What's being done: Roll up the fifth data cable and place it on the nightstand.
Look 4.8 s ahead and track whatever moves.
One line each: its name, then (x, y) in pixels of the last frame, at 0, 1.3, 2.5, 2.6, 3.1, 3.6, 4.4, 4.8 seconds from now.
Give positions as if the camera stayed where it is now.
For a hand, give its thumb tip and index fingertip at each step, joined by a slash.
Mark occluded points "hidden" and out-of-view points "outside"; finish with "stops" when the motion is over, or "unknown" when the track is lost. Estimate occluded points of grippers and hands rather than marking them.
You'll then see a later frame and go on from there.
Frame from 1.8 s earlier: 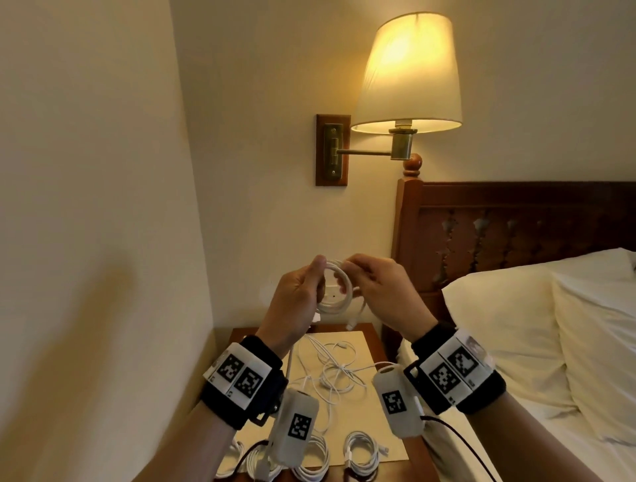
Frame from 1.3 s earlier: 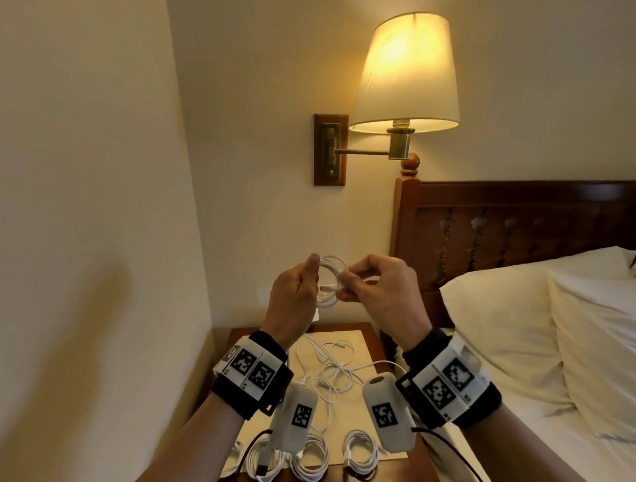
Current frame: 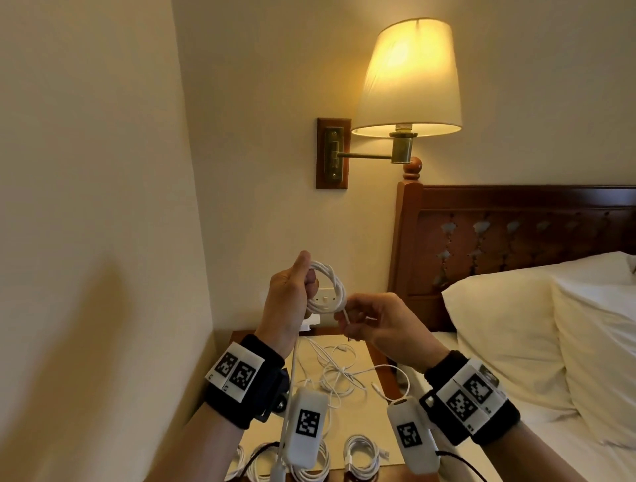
white data cable: (327, 289) (378, 257) (345, 298) (344, 300) (332, 294) (336, 285) (352, 287) (329, 285)
left hand: (307, 254)/(306, 288) (330, 309)/(335, 305) (323, 281)/(322, 283) (315, 282)/(319, 278) (314, 287)/(328, 279) (331, 282)/(341, 277) (309, 296)/(313, 314) (303, 295)/(308, 288)
right hand: (345, 330)/(333, 316) (396, 242)/(380, 251) (361, 271)/(351, 294) (361, 271)/(352, 293) (348, 266)/(343, 285) (352, 259)/(345, 280) (350, 250)/(355, 282) (351, 257)/(339, 281)

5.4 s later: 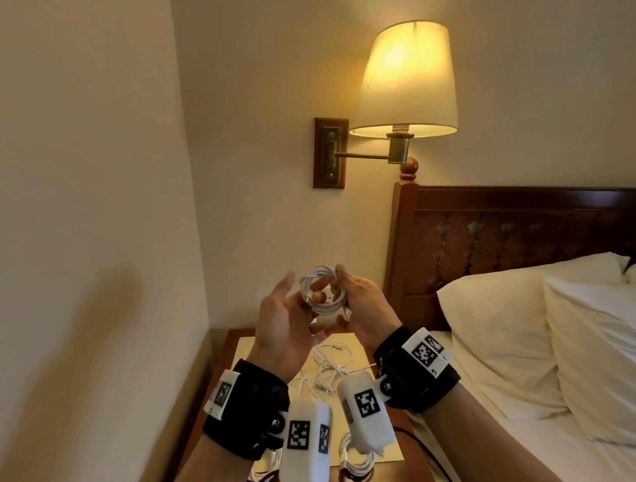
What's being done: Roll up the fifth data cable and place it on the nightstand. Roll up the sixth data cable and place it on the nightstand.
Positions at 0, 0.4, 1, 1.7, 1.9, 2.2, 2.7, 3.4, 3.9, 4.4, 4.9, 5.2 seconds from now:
white data cable: (323, 290) (319, 286) (343, 271) (332, 286) (332, 291) (328, 292) (334, 297) (331, 308) (353, 389) (398, 443) (399, 449) (398, 454)
left hand: (304, 277)/(334, 282) (312, 281)/(314, 264) (329, 270)/(329, 275) (327, 277)/(339, 281) (324, 285)/(325, 298) (320, 286)/(313, 310) (319, 292)/(312, 319) (315, 312)/(325, 333) (340, 382)/(344, 385) (393, 449)/(394, 457) (400, 446)/(402, 470) (389, 450)/(395, 477)
right hand: (336, 263)/(321, 285) (339, 265)/(325, 286) (363, 253)/(350, 274) (351, 267)/(335, 289) (343, 272)/(339, 295) (342, 273)/(341, 292) (339, 296)/(342, 298) (334, 298)/(333, 306) (364, 372)/(357, 386) outside outside outside

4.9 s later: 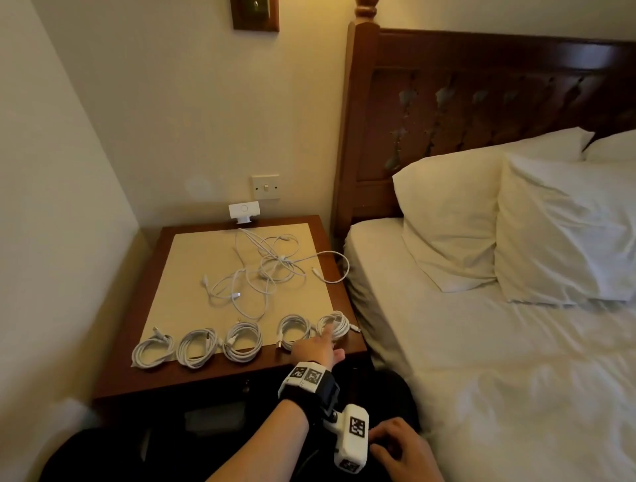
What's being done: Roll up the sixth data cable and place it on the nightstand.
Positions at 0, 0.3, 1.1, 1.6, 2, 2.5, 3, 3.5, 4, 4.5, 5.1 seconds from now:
white data cable: (279, 266) (279, 266) (279, 266) (254, 243) (220, 210) (214, 217) (231, 19) (223, 48) (207, 88) (242, 101) (229, 17)
loose tangled white cable: (237, 289) (237, 289) hidden hidden (155, 114) (110, 133) (164, 255) outside stops
left hand: (335, 324)/(335, 342) (323, 328)/(327, 349) unknown

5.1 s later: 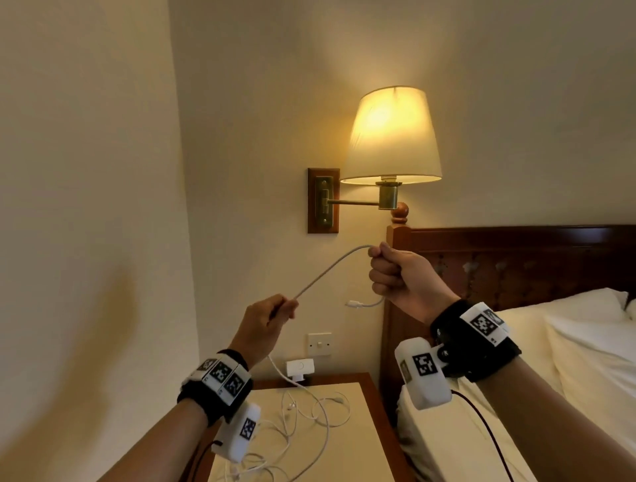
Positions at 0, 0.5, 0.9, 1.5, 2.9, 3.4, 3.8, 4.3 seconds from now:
white data cable: (336, 262) (371, 279) (361, 278) (352, 280) (352, 296) (349, 295) (353, 294) (391, 259)
left hand: (297, 302)/(295, 317) (363, 310)/(347, 326) (361, 254)/(353, 249) (338, 256)/(340, 275) (358, 271)/(352, 267) (344, 250)/(351, 271) (345, 252)/(351, 271) (304, 296)/(309, 309)
right hand: (383, 244)/(375, 254) (360, 248)/(346, 259) (364, 253)/(357, 276) (372, 251)/(368, 264) (360, 263)/(354, 286) (361, 260)/(350, 274) (365, 259)/(363, 273) (417, 236)/(416, 243)

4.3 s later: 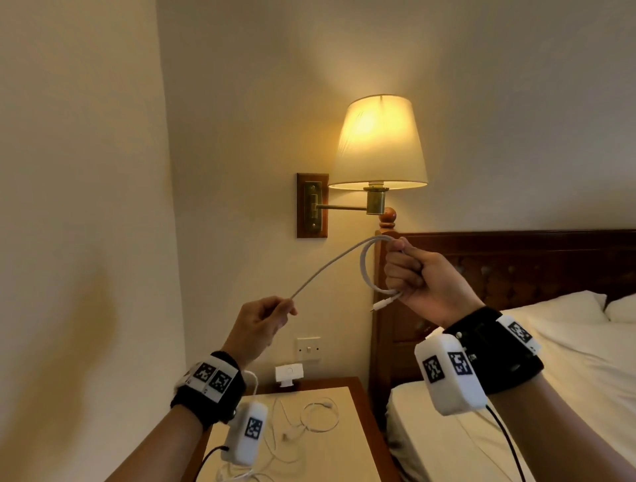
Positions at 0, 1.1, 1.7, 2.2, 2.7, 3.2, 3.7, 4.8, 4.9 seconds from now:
white data cable: (376, 264) (347, 233) (351, 255) (358, 262) (339, 294) (359, 275) (336, 333) (306, 325) (308, 326)
left hand: (290, 301)/(296, 314) (339, 199)/(342, 228) (305, 269)/(313, 287) (365, 288)/(353, 296) (332, 258)/(308, 267) (289, 333)/(290, 355) (340, 324)/(325, 318) (291, 295)/(293, 322) (293, 295)/(295, 322)
right hand: (401, 241)/(399, 248) (369, 203)/(364, 217) (380, 228)/(377, 238) (364, 239)/(353, 260) (351, 248)/(345, 271) (384, 245)/(375, 258) (327, 294)/(320, 320) (324, 310)/(320, 309) (326, 308)/(325, 310)

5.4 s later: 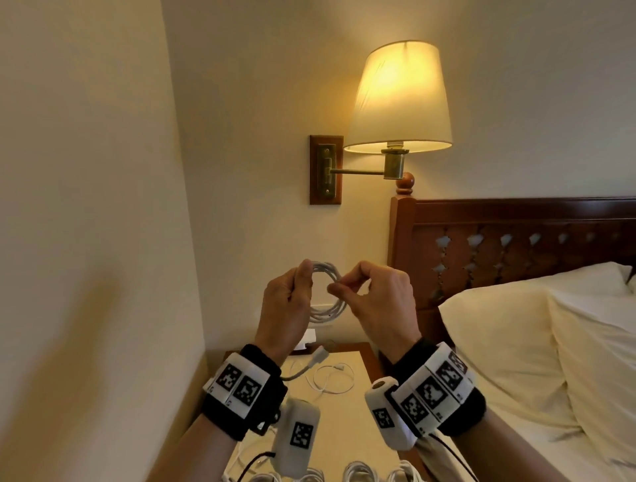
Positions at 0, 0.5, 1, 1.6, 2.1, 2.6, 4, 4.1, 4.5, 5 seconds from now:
white data cable: (326, 292) (315, 311) (315, 364) (312, 384) (369, 356) (360, 339) (352, 311) (348, 312) (335, 315) (332, 317)
left hand: (309, 261)/(316, 296) (292, 278)/(291, 314) (299, 323)/(286, 359) (299, 343)/(307, 385) (297, 412)/(308, 421) (318, 409)/(319, 432) (285, 344)/(280, 348) (277, 345)/(276, 348) (300, 316)/(300, 320) (308, 300)/(339, 311)
right hand: (330, 286)/(342, 288) (323, 314)/(333, 298) (346, 370)/(336, 343) (337, 361)/(313, 376) (397, 332)/(386, 344) (379, 314)/(371, 323) (374, 291)/(362, 306) (372, 292)/(364, 304) (357, 296)/(353, 307) (356, 292)/(348, 307)

